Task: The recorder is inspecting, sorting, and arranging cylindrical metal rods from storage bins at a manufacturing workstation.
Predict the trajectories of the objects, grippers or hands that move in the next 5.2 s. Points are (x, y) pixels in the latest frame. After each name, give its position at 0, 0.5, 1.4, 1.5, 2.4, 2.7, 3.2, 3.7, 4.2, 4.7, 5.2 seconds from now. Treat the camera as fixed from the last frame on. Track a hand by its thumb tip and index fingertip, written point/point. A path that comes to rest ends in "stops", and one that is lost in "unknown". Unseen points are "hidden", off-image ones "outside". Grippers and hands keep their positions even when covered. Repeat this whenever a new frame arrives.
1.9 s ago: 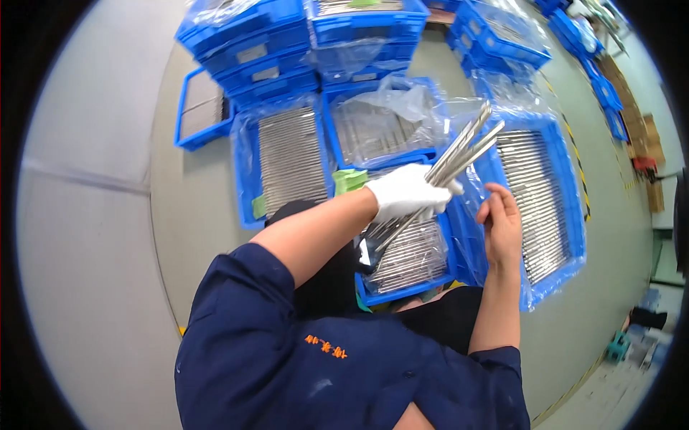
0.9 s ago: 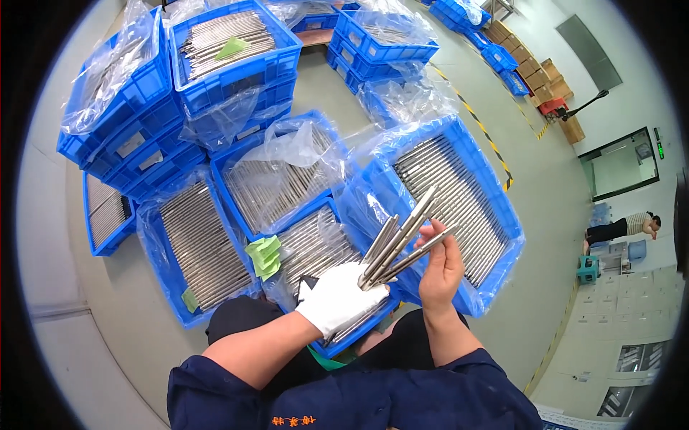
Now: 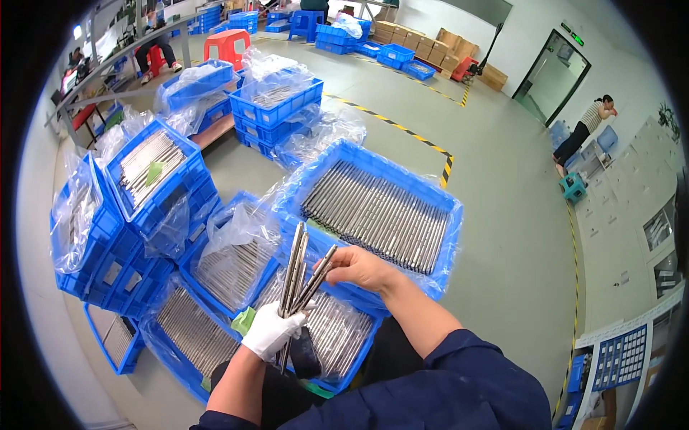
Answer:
bundle of metal rods: (290, 299) (282, 293) (278, 293) (281, 293) (279, 289) (260, 285) (232, 281) (266, 294) (282, 301) stops
left hand: (303, 317)/(310, 308) (299, 306)/(301, 295) (297, 310)/(299, 293) (299, 308)/(300, 294) (296, 299)/(298, 285) (276, 288)/(275, 272) (247, 278)/(244, 260) (287, 310)/(290, 290) (300, 320)/(306, 302) (301, 312)/(308, 301) (301, 314)/(312, 304)
right hand: (326, 275)/(314, 268) (315, 263)/(308, 262) (319, 265)/(313, 263) (311, 282)/(305, 278) (299, 299)/(298, 314) (290, 331)/(289, 345) (317, 176)/(311, 160) (323, 147)/(325, 151) (321, 151)/(322, 157) (325, 154)/(327, 160) (330, 150)/(327, 150)

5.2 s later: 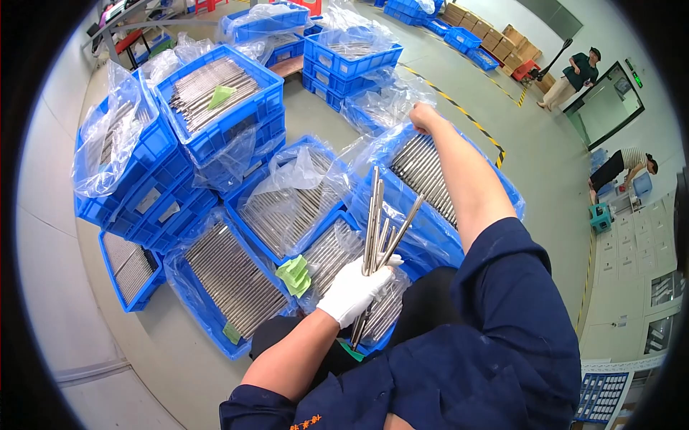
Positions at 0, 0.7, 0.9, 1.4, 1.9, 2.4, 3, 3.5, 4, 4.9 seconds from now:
bundle of metal rods: (371, 258) (363, 259) (377, 251) (367, 253) (375, 251) (380, 247) (376, 246) (368, 247) stops
left hand: (389, 271)/(398, 263) (386, 265)/(395, 259) (392, 262)/(395, 259) (384, 257)/(389, 254) (390, 260)/(395, 256) (397, 256)/(400, 254) (393, 258)/(393, 253) (378, 266)/(380, 260) (378, 264)/(380, 258) (388, 258)/(385, 257)
right hand: (413, 116)/(409, 116) (423, 127)/(424, 113) (433, 127)/(431, 112) (413, 140)/(406, 133) (436, 195)/(418, 188) (435, 205)/(426, 192) (439, 214)/(427, 201) (429, 222)/(422, 218) (429, 221)/(420, 215) (393, 248)/(387, 238)

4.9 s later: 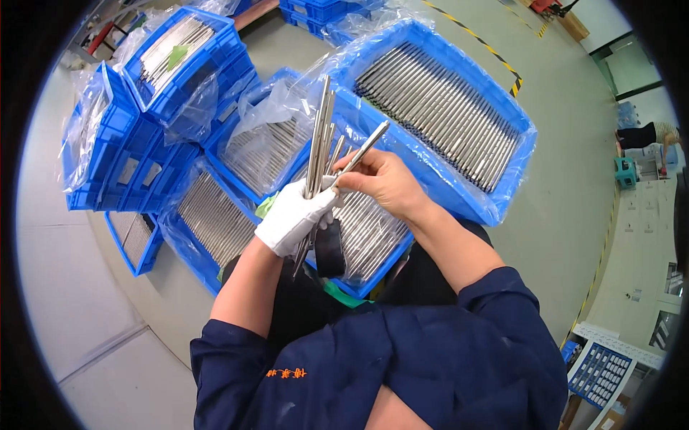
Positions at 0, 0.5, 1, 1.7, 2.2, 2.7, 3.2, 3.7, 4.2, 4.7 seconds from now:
bundle of metal rods: (315, 181) (312, 181) (304, 173) (259, 163) (300, 178) (327, 191) (344, 203) (338, 197) (337, 193) (336, 191)
left hand: (338, 191)/(342, 189) (334, 187)/(339, 189) (330, 188)/(334, 172) (277, 156)/(280, 139) (326, 177)/(331, 165) (346, 191)/(355, 207) (362, 219)/(362, 226) (356, 206)/(357, 211) stops
right hand: (343, 179)/(337, 167) (357, 154)/(345, 146) (375, 137)/(366, 136) (315, 248)/(318, 259) (366, 149)/(352, 143) (383, 120)/(372, 110) (380, 119)/(368, 111) (386, 120)/(371, 114) (378, 132)/(367, 125) (381, 142)/(370, 136)

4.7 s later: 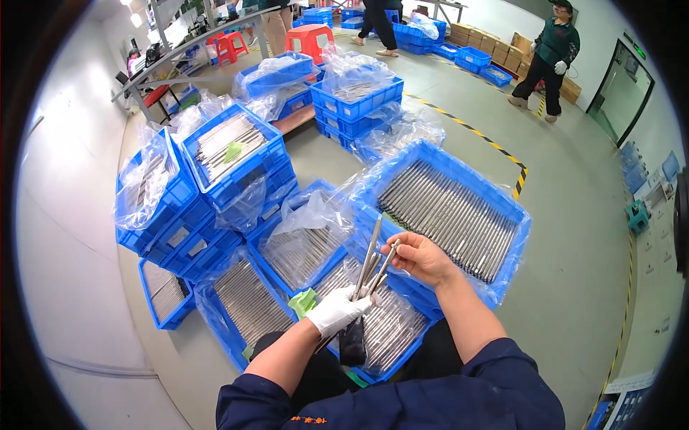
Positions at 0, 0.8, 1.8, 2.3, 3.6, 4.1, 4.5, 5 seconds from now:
bundle of metal rods: (361, 288) (355, 286) (333, 273) (306, 272) (366, 303) (365, 298) (362, 297) (353, 305)
left hand: (374, 301)/(375, 304) (370, 297)/(370, 298) (349, 274)/(348, 261) (318, 267)/(315, 248) (369, 319)/(382, 313) (373, 311)/(379, 306) (371, 309)/(376, 305) (376, 304)/(375, 279)
right hand: (396, 250)/(388, 246) (388, 253)/(379, 252) (351, 301)/(343, 310) (363, 312)/(351, 312) (398, 243)/(388, 241) (387, 251)/(377, 250) (386, 252)/(376, 251) (394, 245)/(386, 246)

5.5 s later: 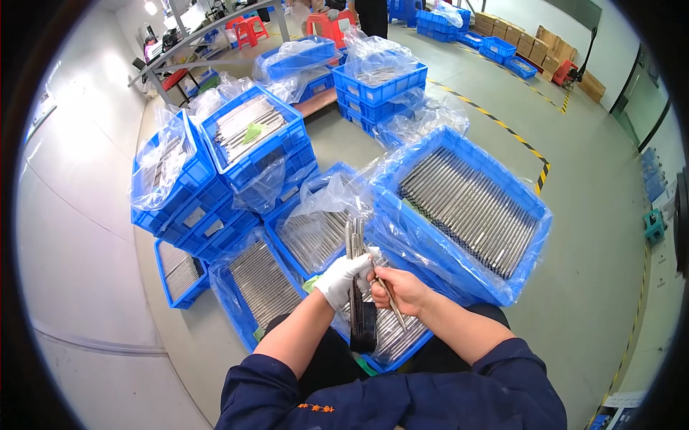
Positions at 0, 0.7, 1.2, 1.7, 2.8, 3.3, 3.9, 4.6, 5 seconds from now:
bundle of metal rods: (356, 277) (339, 235) (310, 201) (266, 297) (277, 297) (277, 295) hidden hidden hidden
left hand: (370, 256)/(371, 262) (324, 218)/(328, 215) (302, 229)/(303, 225) (257, 295)/(260, 293) (282, 296)/(275, 282) (272, 278)/(274, 276) (247, 298)/(245, 301) (435, 217)/(442, 190) (438, 229)/(455, 203)
right hand: (377, 268)/(370, 278) (392, 254)/(383, 255) (354, 225)/(345, 227) (483, 214)/(481, 217) (480, 219)/(482, 223) (478, 220)/(481, 223) (461, 226)/(464, 228) (391, 276)/(393, 275) (422, 274)/(422, 274)

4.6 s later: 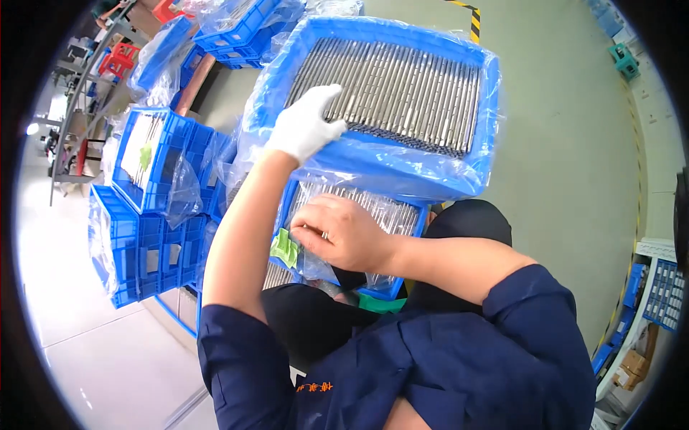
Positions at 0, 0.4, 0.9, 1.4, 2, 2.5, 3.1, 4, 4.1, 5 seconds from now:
bundle of metal rods: (328, 84) (352, 84) (346, 90) (354, 89) (348, 77) (319, 68) (317, 166) (329, 170) (329, 169) (309, 193)
left hand: (340, 124)/(334, 89) (360, 131)/(366, 92) (356, 108)/(344, 86) (349, 99)/(342, 94) (342, 93)/(333, 92) (311, 86)/(303, 84) (258, 216)/(299, 194) (287, 206)/(334, 197) (286, 203)/(321, 193) (329, 224)/(348, 227)
right hand: (299, 234)/(303, 230) (325, 221)/(328, 218) (329, 200)/(329, 201) (354, 153)/(350, 156) (361, 140)/(353, 146) (346, 120)/(334, 121) (308, 128)/(310, 139) (312, 160)/(316, 168) (312, 163)/(316, 168) (298, 194)/(307, 203)

